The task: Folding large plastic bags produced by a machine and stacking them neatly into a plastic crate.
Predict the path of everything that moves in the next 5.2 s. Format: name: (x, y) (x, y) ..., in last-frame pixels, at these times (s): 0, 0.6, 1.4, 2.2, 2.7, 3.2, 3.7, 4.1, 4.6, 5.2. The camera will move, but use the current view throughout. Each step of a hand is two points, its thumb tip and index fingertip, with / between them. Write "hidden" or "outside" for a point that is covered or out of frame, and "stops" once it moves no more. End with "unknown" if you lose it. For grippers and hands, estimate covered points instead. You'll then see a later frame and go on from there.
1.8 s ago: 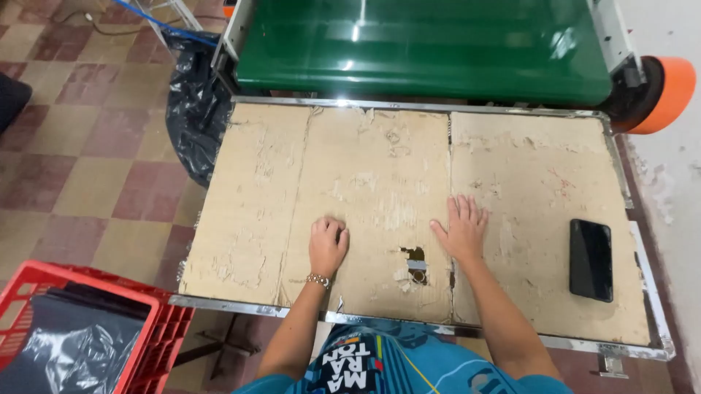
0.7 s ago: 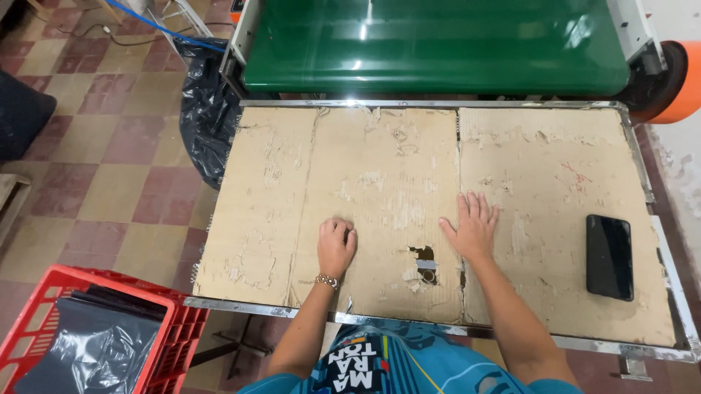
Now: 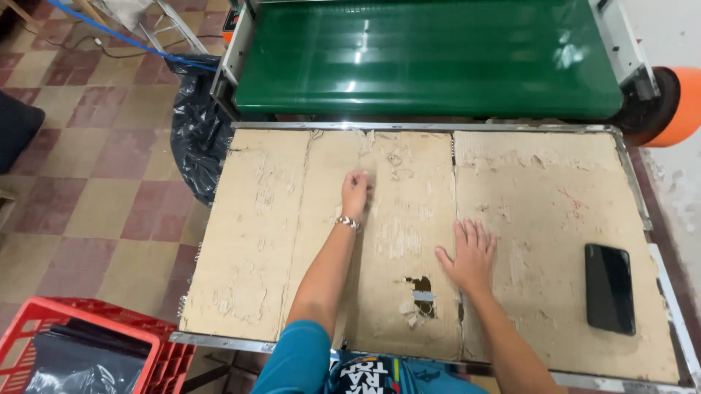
black plastic bag bundle: hidden (374, 20) (374, 124) (373, 262) (383, 201) (382, 201) (386, 217) (382, 229) (388, 210) (390, 205)
left hand: (365, 173)/(365, 175) (355, 111)/(369, 116) (298, 177)/(299, 183) (234, 164)/(209, 213) (263, 240)/(249, 238) (243, 268)/(243, 277) (237, 280)/(237, 295) (239, 310)/(231, 313) (318, 288)/(294, 263) (380, 195)/(376, 168)
right hand: (437, 248)/(457, 224) (438, 248)/(457, 222) (460, 228)/(496, 204) (552, 339)/(542, 334) (511, 251)/(499, 249) (523, 295)/(530, 305) (532, 296)/(538, 293) (535, 330)/(548, 321) (448, 291)/(465, 262) (381, 205)/(384, 182)

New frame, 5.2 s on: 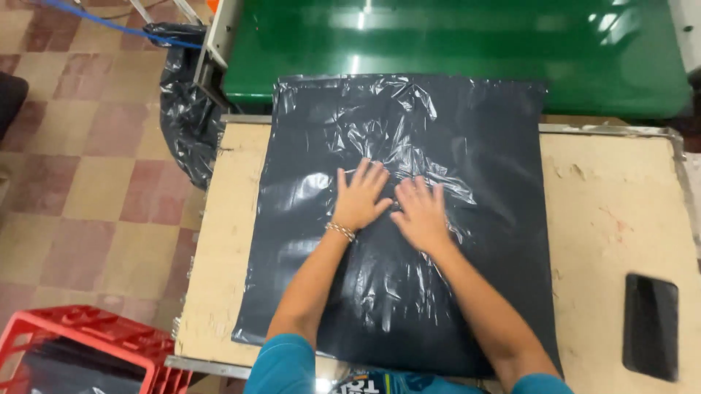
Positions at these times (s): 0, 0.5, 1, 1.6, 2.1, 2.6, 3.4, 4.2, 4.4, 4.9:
black plastic bag bundle: (403, 219) (406, 208) (407, 209) (408, 252) (411, 255) (412, 257) (410, 300) stops
left hand: (391, 202)/(387, 171) (374, 171)/(362, 141) (374, 167)/(360, 138) (301, 183)/(293, 183) (264, 161)/(265, 150) (301, 168)/(298, 148) (235, 256)/(237, 259) (247, 344)/(255, 341) (343, 333)/(338, 309) (298, 300)/(271, 279)
right hand: (392, 214)/(397, 187) (468, 136)/(497, 118) (512, 112)/(530, 106) (535, 198)/(528, 196) (556, 193)/(534, 183) (496, 188)/(505, 167) (573, 268)/(565, 280) (547, 356)/(534, 348) (426, 367)/(434, 322) (463, 317)/(500, 290)

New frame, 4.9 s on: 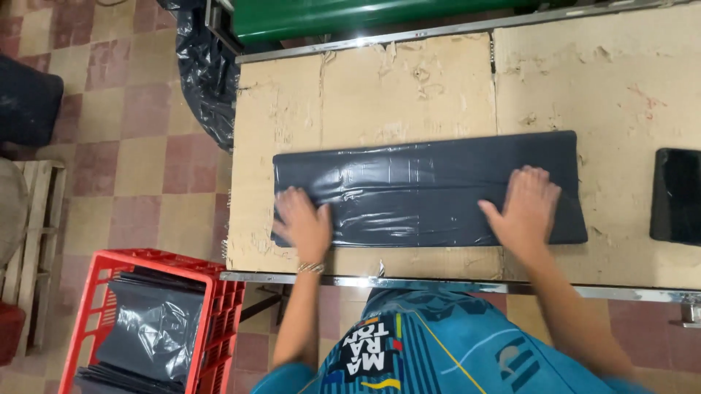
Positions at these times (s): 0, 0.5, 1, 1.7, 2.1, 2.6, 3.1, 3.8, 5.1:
black plastic bag bundle: (427, 194) (425, 191) (426, 194) (466, 209) (495, 196) (496, 197) (410, 250) (103, 333) (128, 351)
left hand: (325, 204)/(299, 187) (353, 180)/(328, 152) (332, 245)/(333, 232) (399, 175)/(409, 199) (408, 190)/(404, 195) (460, 170)/(446, 162) (360, 297)/(352, 272) (77, 373)/(85, 372) (117, 319)/(96, 333)
right hand: (482, 199)/(518, 168) (477, 163)/(506, 129) (368, 259)/(369, 219) (464, 259)/(452, 263) (482, 248)/(480, 247) (484, 259)/(487, 255) (457, 250)/(445, 226) (171, 307)/(144, 292) outside/(173, 382)

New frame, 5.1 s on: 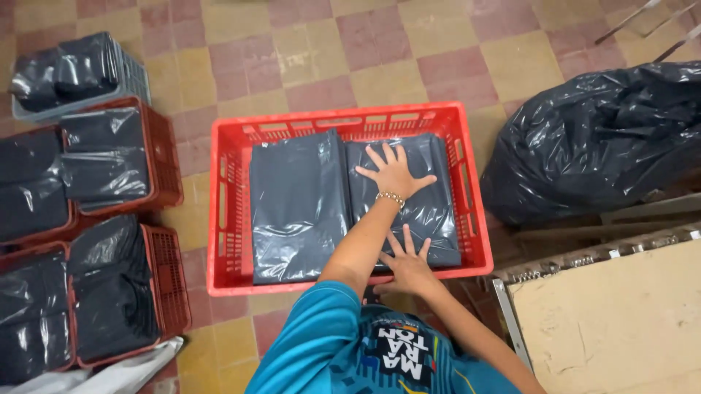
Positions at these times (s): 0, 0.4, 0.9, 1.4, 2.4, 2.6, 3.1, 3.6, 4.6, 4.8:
black plastic bag bundle: (403, 202) (412, 216) (570, 331) stops
left hand: (435, 180)/(398, 148) (439, 184)/(401, 149) (510, 278)/(506, 254) outside outside outside outside outside outside outside
right hand: (374, 294)/(375, 254) (407, 305)/(404, 277) outside outside outside outside outside outside outside outside

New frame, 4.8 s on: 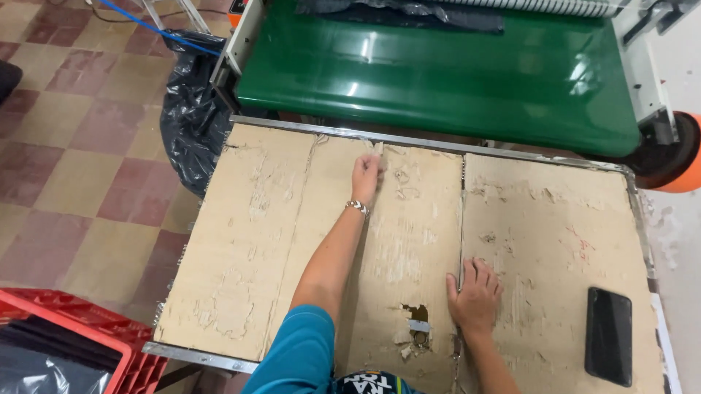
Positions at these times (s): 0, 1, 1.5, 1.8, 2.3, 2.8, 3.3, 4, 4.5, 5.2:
black plastic bag bundle: (400, 14) (383, 140) (339, 295) (378, 331) (394, 207) (388, 214) (390, 257) (384, 251) (382, 246) (394, 243)
left hand: (377, 154)/(376, 160) (313, 190)/(317, 193) (85, 388)/(78, 376) (115, 351)/(104, 367) (293, 190)/(276, 172) (225, 291)/(222, 301) (310, 344)/(296, 321) (345, 248)/(331, 220) (358, 205)/(349, 176) (360, 195)/(358, 167)
right hand: (450, 277)/(466, 262) (478, 273)/(485, 259) (487, 392)/(482, 390) outside (516, 242)/(514, 240) (516, 331)/(524, 322) (449, 363)/(461, 337) (406, 265)/(415, 239) (455, 182)/(475, 164) (505, 155)/(516, 149)

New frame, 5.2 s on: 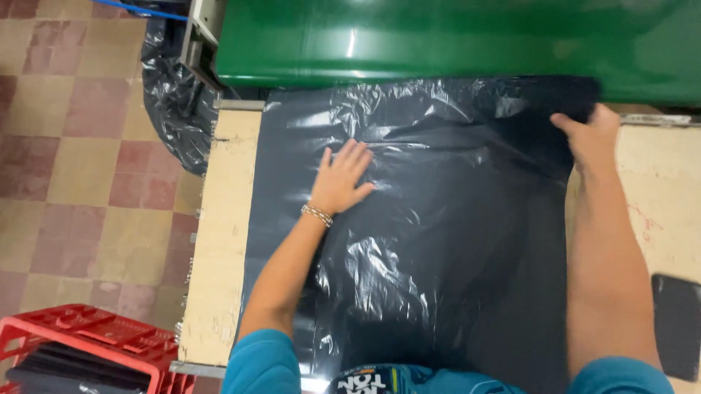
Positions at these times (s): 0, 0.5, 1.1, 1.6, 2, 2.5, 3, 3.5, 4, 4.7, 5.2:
black plastic bag bundle: (416, 230) (413, 275) (415, 277) (404, 275) (416, 263) (423, 308) (424, 307) (418, 299) (410, 295) (417, 317) (488, 323)
left hand: (374, 186)/(369, 152) (285, 211)/(271, 215) (316, 193)/(309, 166) (273, 173)/(268, 172) (234, 181)/(231, 185) (247, 339)/(249, 339) (344, 354)/(339, 325) (305, 308)/(281, 280) (346, 285)/(333, 245) (335, 372)/(331, 358) (399, 279)/(398, 275)
right hand: (551, 120)/(567, 110) (555, 238)/(548, 229) (498, 194)/(494, 174) (519, 190)/(513, 178) (570, 184)/(572, 181) (556, 357)/(551, 371) (435, 361)/(442, 336) (492, 323)/(528, 298) (432, 266)/(457, 237) (336, 363)/(338, 335) (463, 382)/(441, 362)

